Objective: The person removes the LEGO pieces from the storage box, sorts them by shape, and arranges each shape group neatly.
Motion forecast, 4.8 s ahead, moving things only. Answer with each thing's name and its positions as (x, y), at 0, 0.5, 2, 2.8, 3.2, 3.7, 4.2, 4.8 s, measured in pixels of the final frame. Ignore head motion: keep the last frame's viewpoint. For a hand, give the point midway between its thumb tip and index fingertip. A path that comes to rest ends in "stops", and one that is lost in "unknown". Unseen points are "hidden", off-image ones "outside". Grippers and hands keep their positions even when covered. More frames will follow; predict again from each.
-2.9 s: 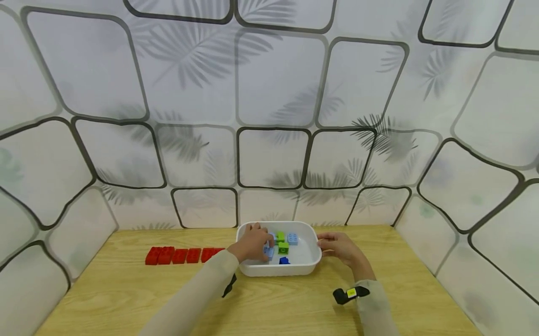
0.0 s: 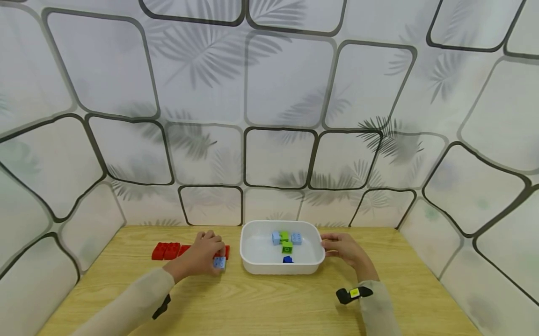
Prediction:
left hand: (222, 264) (222, 264) (226, 258) (252, 233) (273, 233) (284, 237) (286, 239) (287, 247)

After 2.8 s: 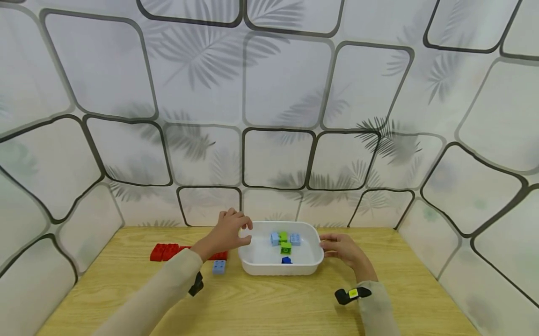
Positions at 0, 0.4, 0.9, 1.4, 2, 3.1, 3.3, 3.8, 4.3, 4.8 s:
lime green square LEGO brick: (286, 248) (286, 248) (286, 248) (286, 248) (286, 250) (280, 253) (277, 253) (276, 252) (272, 244) (250, 236)
left hand: (251, 234) (272, 234) (283, 238) (285, 240) (286, 248) (279, 254) (277, 255) (278, 255) (272, 246) (250, 237)

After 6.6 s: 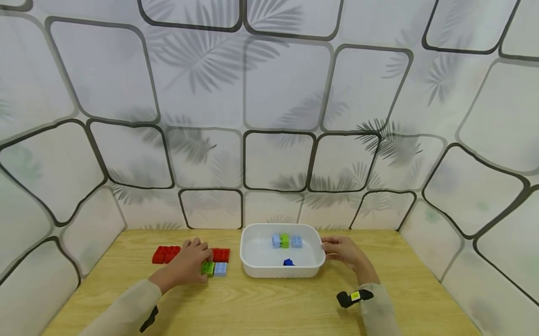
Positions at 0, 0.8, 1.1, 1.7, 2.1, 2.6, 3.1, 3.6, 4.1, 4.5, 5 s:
left hand: (207, 270) (209, 269) (210, 270) (214, 263) (231, 246) (264, 236) (280, 238) (281, 240) (278, 244) (277, 246) (276, 248)

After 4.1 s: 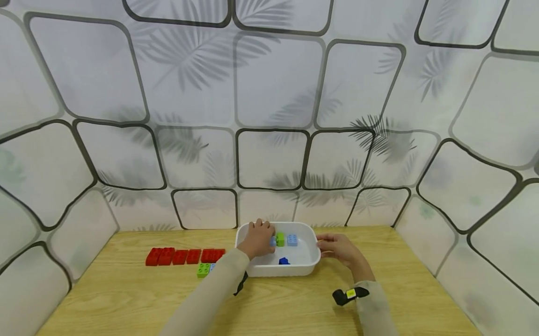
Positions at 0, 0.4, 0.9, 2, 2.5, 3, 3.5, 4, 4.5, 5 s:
light blue square LEGO brick: (273, 241) (272, 244) (270, 243) (241, 237) (208, 248) (190, 260) (191, 266) stops
left hand: (273, 243) (273, 246) (271, 247) (242, 237) (209, 250) (191, 262) (192, 268) (193, 271) stops

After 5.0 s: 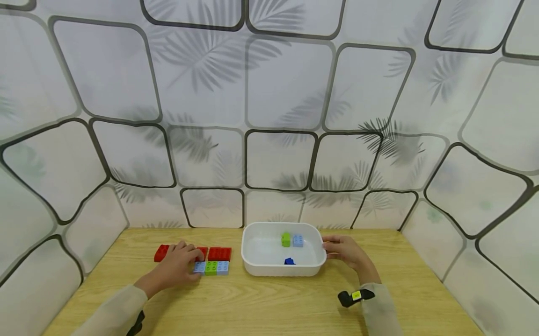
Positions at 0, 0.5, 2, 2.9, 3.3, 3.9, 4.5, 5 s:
lime green square LEGO brick: (286, 240) (286, 240) (286, 240) (285, 241) (286, 242) (279, 232) (259, 225) (226, 231)
left hand: (202, 269) (211, 254) (285, 239) (285, 243) (286, 244) (278, 234) (258, 226) (229, 231)

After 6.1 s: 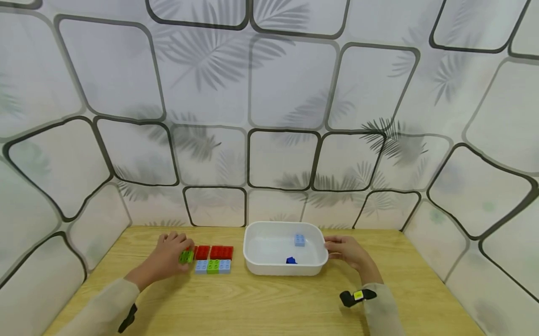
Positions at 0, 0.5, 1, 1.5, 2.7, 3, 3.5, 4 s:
lime green square LEGO brick: (187, 256) (186, 263) (189, 266) stops
left hand: (191, 258) (190, 264) (192, 267) (194, 267) (267, 230) (287, 233) (302, 239) (303, 242)

